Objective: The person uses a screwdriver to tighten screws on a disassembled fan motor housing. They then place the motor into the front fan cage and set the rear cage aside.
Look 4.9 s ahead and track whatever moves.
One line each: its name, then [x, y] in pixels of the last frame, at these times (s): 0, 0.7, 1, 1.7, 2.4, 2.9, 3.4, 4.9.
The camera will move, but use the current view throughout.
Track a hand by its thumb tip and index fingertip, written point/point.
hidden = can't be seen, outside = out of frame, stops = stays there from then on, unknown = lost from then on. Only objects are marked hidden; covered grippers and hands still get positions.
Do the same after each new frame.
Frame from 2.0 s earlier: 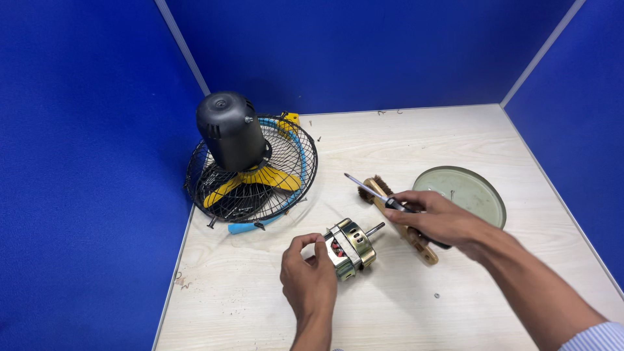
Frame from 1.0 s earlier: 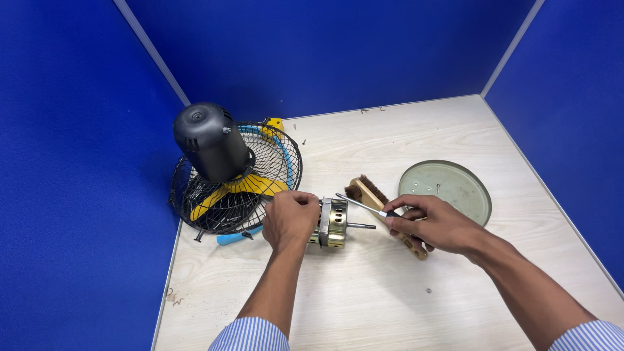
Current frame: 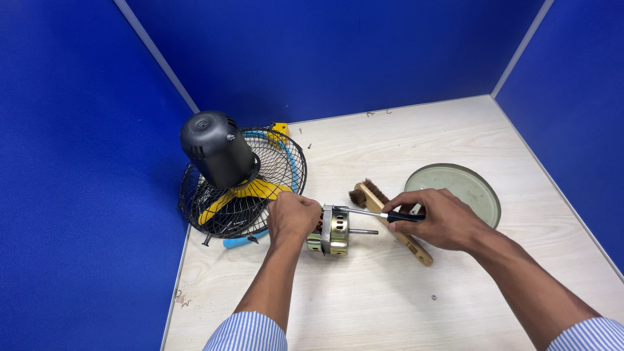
black-handled screwdriver: [394, 216] [394, 220] [393, 222] [393, 221] [394, 224] [393, 224] [392, 224] [395, 231]
left hand: [314, 208]/[318, 210] [318, 210]/[319, 212] [342, 218]/[318, 213] [333, 216]/[315, 210] [334, 216]/[319, 210] [332, 216]/[319, 209] [334, 216]/[319, 210] [325, 209]/[326, 210]
right hand: [390, 229]/[389, 215] [389, 233]/[391, 218] [393, 232]/[395, 226] [394, 229]/[398, 230] [392, 234]/[398, 232] [394, 229]/[397, 231] [390, 230]/[396, 233] [393, 232]/[397, 242]

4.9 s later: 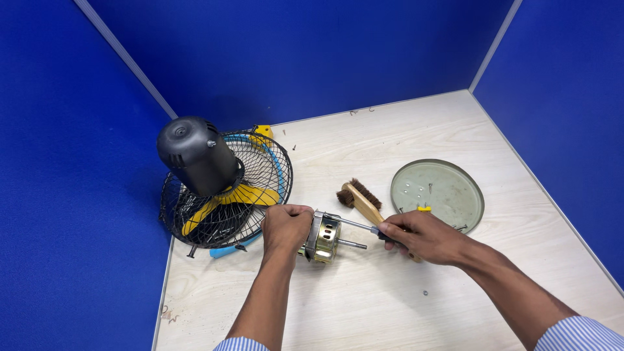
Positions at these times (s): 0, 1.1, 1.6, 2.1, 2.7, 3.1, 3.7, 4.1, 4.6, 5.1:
right hand: [380, 233]/[384, 242] [378, 243]/[386, 230] [382, 235]/[389, 238] [381, 235]/[388, 243] [383, 241]/[390, 231] [386, 239]/[393, 238] [385, 239]/[394, 240] [384, 235]/[394, 240] [383, 228]/[392, 248] [382, 238]/[392, 239]

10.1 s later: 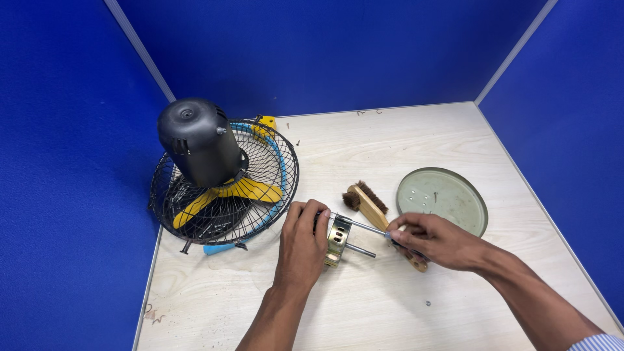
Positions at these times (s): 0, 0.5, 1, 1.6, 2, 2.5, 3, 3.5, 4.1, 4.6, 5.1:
left hand: [325, 214]/[328, 217] [327, 214]/[329, 218] [327, 215]/[330, 218] [329, 214]/[330, 216] [361, 243]/[331, 216] [354, 243]/[329, 213] [354, 243]/[329, 211] stops
right hand: [393, 239]/[397, 241] [394, 234]/[399, 255] [393, 245]/[402, 244] [397, 252]/[405, 239] [399, 239]/[401, 240] [397, 246]/[405, 242] [394, 247]/[402, 234] [398, 234]/[399, 232] [392, 242]/[391, 249] [404, 245]/[401, 233] [396, 234]/[398, 243]

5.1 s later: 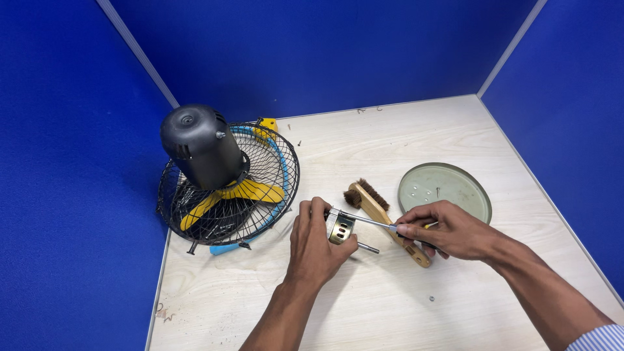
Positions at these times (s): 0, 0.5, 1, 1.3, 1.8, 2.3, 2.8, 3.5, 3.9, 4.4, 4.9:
black-handled screwdriver: [400, 230] [401, 233] [407, 243] [408, 236] [422, 211] [413, 219] [415, 221] [384, 253] stops
small yellow plastic knob: hidden hidden hidden hidden hidden hidden hidden [433, 216] [433, 216] [433, 216] [448, 216]
left hand: [353, 243]/[330, 212] [352, 242]/[330, 211] [353, 245]/[332, 215] [351, 249]/[330, 210] [328, 222]/[320, 197] [314, 208]/[316, 205] [325, 215]/[297, 216] [348, 236]/[311, 212] [356, 238]/[320, 211] stops
right hand: [398, 230]/[401, 238] [398, 248]/[403, 239] [401, 235]/[409, 253] [400, 231]/[408, 248] [408, 215]/[414, 226] [401, 227]/[404, 234] [402, 231]/[409, 240] [384, 275]/[391, 251] [463, 224]/[459, 222] [440, 231]/[434, 217] [434, 223]/[432, 212]

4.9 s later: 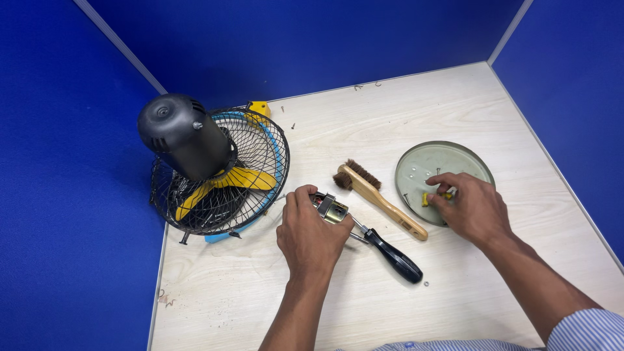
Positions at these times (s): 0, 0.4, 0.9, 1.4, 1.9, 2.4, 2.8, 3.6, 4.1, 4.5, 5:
metal fan motor: [330, 209] [331, 209] [333, 209] [335, 215] [337, 217] [336, 221] [340, 225] [320, 245] [324, 253] [325, 254] [345, 224]
small metal nut: [426, 284] [426, 284] [426, 284] [426, 284] [426, 284] [432, 274] [426, 216] hidden hidden hidden hidden
long dark screw: hidden hidden hidden hidden hidden hidden hidden hidden [442, 219] [440, 194] [370, 218]
left hand: [350, 222]/[315, 194] [349, 222]/[316, 193] [351, 222]/[317, 192] [354, 227]/[322, 195] [357, 237]/[319, 194] [364, 240]/[316, 199] [376, 229]/[338, 180] [360, 220]/[353, 216] [308, 231]/[306, 230] [316, 248]/[312, 250] [331, 217]/[330, 222]
right hand: [432, 203]/[431, 191] [444, 222]/[444, 219] [473, 203]/[485, 188] [484, 224]/[492, 214] [475, 274]/[476, 267] [437, 277]/[438, 275] [427, 220]/[426, 227] [447, 221]/[455, 219] [439, 223]/[450, 222] [445, 199]/[453, 205] [381, 220]/[376, 215]

